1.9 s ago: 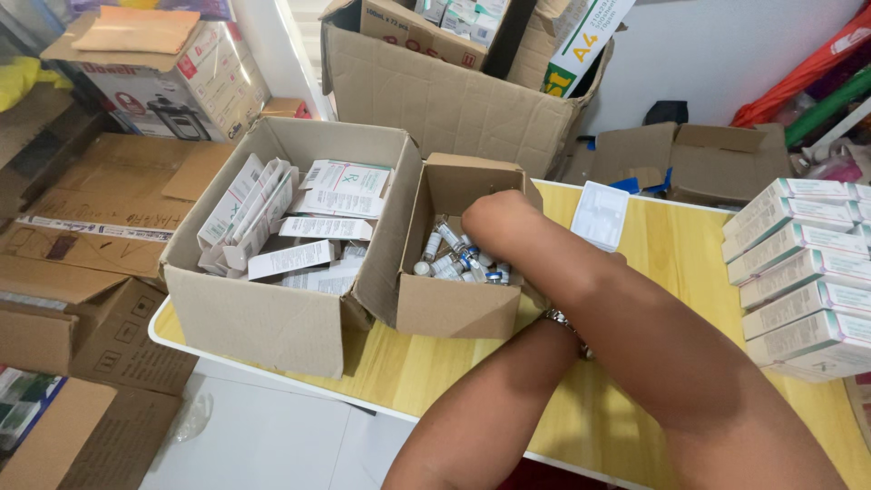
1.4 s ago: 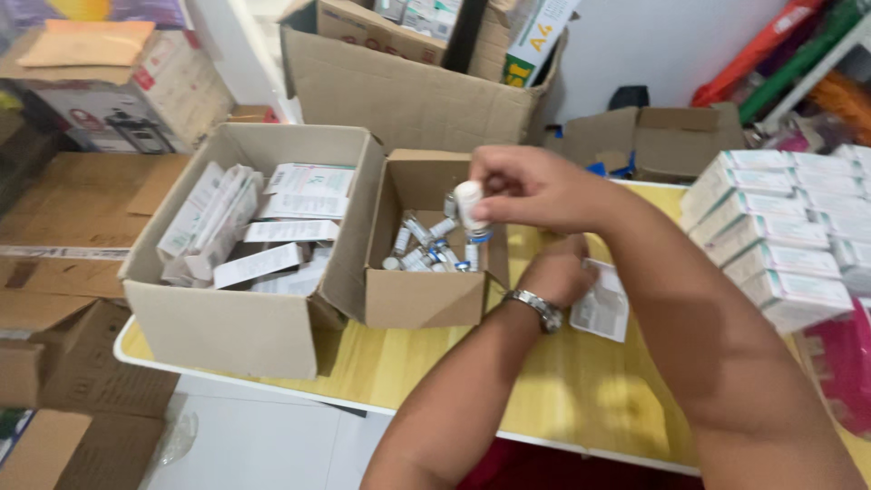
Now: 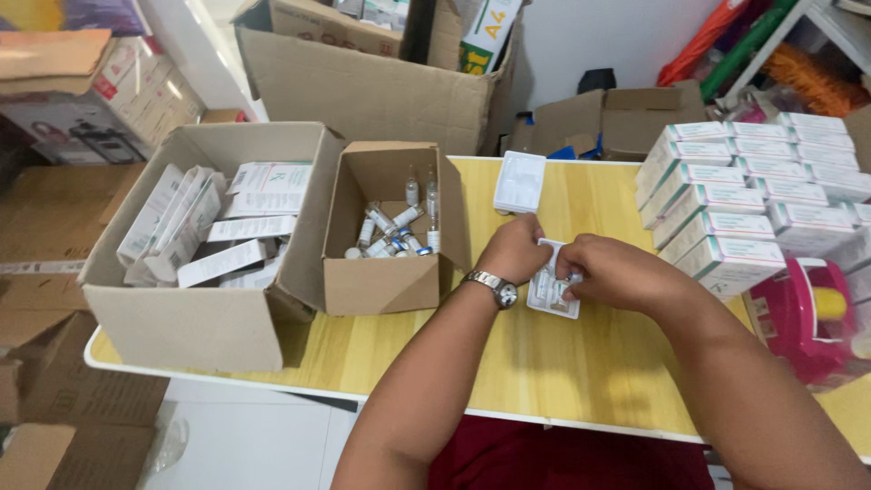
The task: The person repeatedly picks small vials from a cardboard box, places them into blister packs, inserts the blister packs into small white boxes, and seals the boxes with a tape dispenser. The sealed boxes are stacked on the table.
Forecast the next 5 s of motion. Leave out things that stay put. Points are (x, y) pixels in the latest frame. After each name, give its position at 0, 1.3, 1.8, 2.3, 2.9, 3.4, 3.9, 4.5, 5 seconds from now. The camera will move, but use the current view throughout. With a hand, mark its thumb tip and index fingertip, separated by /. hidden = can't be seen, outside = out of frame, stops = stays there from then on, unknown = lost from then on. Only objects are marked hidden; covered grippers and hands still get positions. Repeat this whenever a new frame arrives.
small white Rx medicine box: (253, 227) (224, 216) (472, 125) (552, 178) (609, 224) (594, 227) (595, 213) (569, 198) (513, 176)
left hand: (546, 248)/(537, 238) (547, 244)/(536, 223) (539, 232)/(527, 211) (567, 206)/(520, 155) (592, 242)/(606, 208) (591, 247)/(584, 191) (590, 239)/(609, 203) (570, 216)/(550, 172) (495, 163)/(509, 155)
right hand: (571, 297)/(565, 278) (254, 211)/(243, 203) (504, 154)/(499, 110) (602, 213)/(602, 172) (679, 223)/(676, 208) (646, 207)/(657, 196) (631, 220)/(636, 206) (652, 213)/(675, 174) (595, 305)/(531, 258)

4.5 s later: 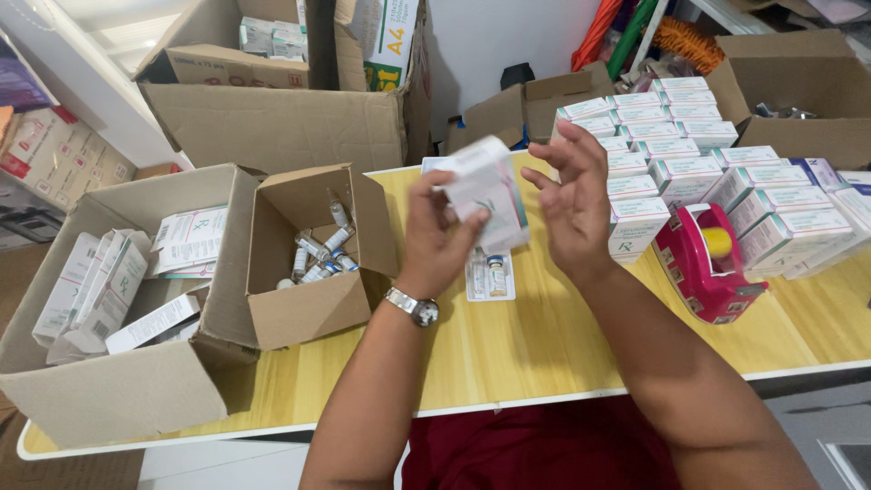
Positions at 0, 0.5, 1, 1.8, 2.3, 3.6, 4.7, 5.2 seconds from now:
small glass vial with blue cap: (497, 276) (497, 276) (500, 270) (512, 253) (538, 322) (516, 272) hidden hidden
white plastic blister tray: (490, 274) (492, 272) (494, 262) (510, 244) (528, 314) (512, 264) (492, 252) (492, 252)
small white Rx medicine box: (483, 195) (433, 183) (448, 182) (450, 159) (497, 240) (469, 260) (430, 263) (426, 248)
left hand: (478, 211)/(448, 175) (403, 175)/(418, 165) (413, 179)/(424, 181) (448, 189)/(436, 191) (487, 226)/(469, 224) (473, 291)/(478, 230) (477, 248)/(473, 214) (506, 274)/(496, 229)
right hand: (540, 196)/(550, 157) (526, 289)/(460, 257) (507, 281)/(490, 239) (523, 269)/(508, 218) (555, 331)/(514, 297) (536, 279)/(519, 242) (403, 244)/(385, 202) (178, 304)/(166, 293)

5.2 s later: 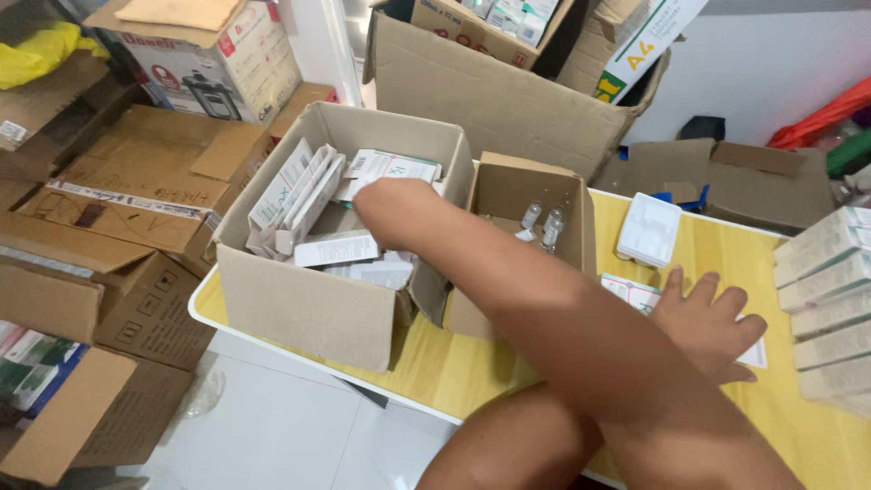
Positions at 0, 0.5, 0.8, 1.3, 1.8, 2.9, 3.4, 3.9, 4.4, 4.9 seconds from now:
small white Rx medicine box: (645, 301) (642, 299) (648, 305) (659, 316) (675, 325) (701, 334) (705, 339) (727, 337) (749, 333) (771, 314)
folded white paper leaflet: hidden hidden (424, 194) (674, 165) (771, 346) (728, 340) (730, 342) hidden hidden hidden
left hand: (747, 382)/(753, 326) (734, 365)/(743, 334) (738, 365)/(758, 333) (745, 319)/(777, 309) (721, 323)/(754, 304) (713, 371)/(720, 297) (689, 379)/(705, 308) (704, 379)/(712, 313) (766, 372)/(750, 292) (789, 356)/(750, 288)
right hand: (392, 241)/(384, 224) (417, 240)/(411, 223) (424, 191)/(424, 159) (716, 158)/(721, 127) (800, 335)/(798, 314) (744, 329)/(755, 301) (720, 335)/(727, 315) (773, 329)/(778, 312) (782, 328)/(777, 314) (797, 324)/(823, 293)

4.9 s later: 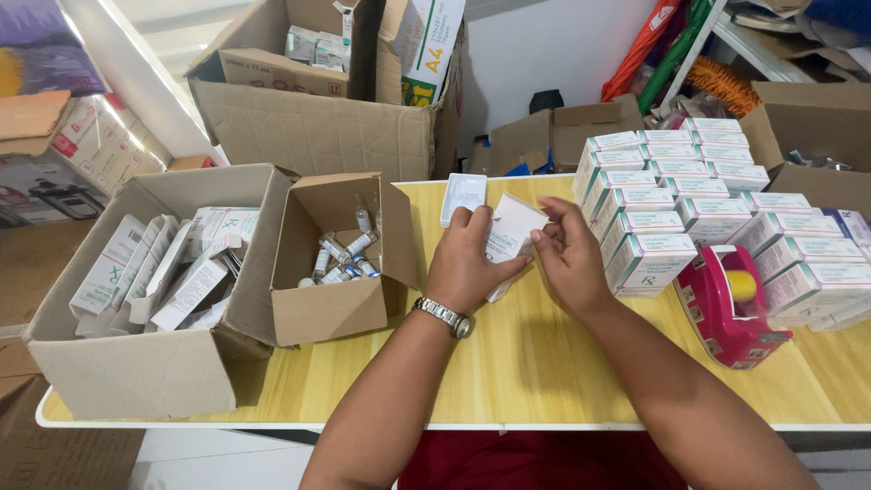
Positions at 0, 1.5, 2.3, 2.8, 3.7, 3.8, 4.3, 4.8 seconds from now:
small white Rx medicine box: (512, 234) (520, 261) (532, 261) (537, 260) stops
strip of clear tape: hidden hidden hidden (766, 321) (743, 304) (741, 302) (757, 306) (769, 316)
left hand: (528, 261)/(489, 220) (532, 269)/(511, 227) (528, 258)/(516, 239) (533, 263)/(521, 240) stops
right hand: (533, 235)/(540, 204) (538, 243)/(535, 236) (550, 262)/(553, 240) (821, 334)/(794, 328) (767, 307)/(759, 316) (768, 308)/(762, 314) (776, 311)/(788, 298) (791, 314)/(817, 304)

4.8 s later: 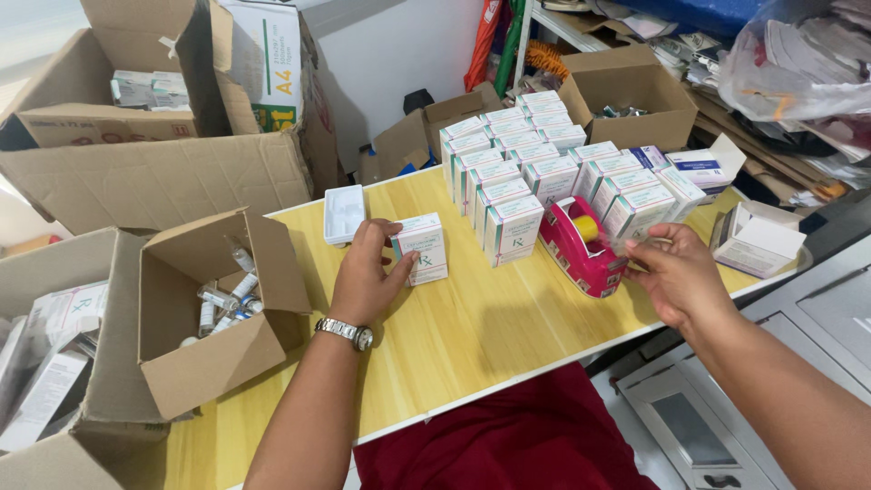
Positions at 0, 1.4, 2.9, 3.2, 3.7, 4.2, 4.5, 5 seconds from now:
strip of clear tape: (619, 248) (620, 269) (560, 301) (433, 260) (407, 241) (411, 239) (412, 236) (416, 231)
right hand: (633, 242)/(649, 228) (631, 273)/(653, 268) (562, 306)/(586, 304) (441, 270)/(444, 257) (429, 247)/(416, 239) (423, 242)/(418, 227) (421, 239)/(418, 211) (419, 228)/(418, 214)

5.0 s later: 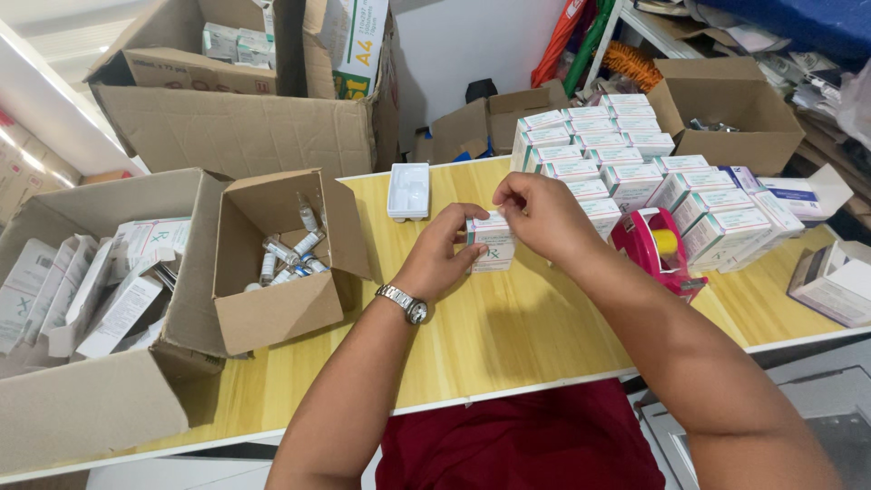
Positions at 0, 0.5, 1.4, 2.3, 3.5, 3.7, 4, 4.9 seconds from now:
small white Rx medicine box: (491, 241) (492, 245) (838, 254) hidden hidden hidden hidden hidden
stack of white blister trays: (408, 191) (408, 191) (408, 191) (408, 191) (407, 196) (410, 205) (418, 209) (415, 202)
white plastic blister tray: hidden hidden hidden hidden hidden hidden (419, 178) (428, 142)
left hand: (484, 249)/(484, 218) (484, 250)/(485, 219) (493, 241)/(493, 231) (487, 245)/(486, 244) (424, 221)/(372, 187) (431, 215)/(387, 183) (435, 217)/(392, 193) (432, 210)/(387, 182)
right hand: (499, 212)/(499, 198) (497, 218)/(501, 210) outside/(864, 204) (689, 252)/(687, 216) (409, 202)/(419, 201) (411, 204)/(423, 205) (427, 181)/(435, 183) (432, 169)/(442, 170)

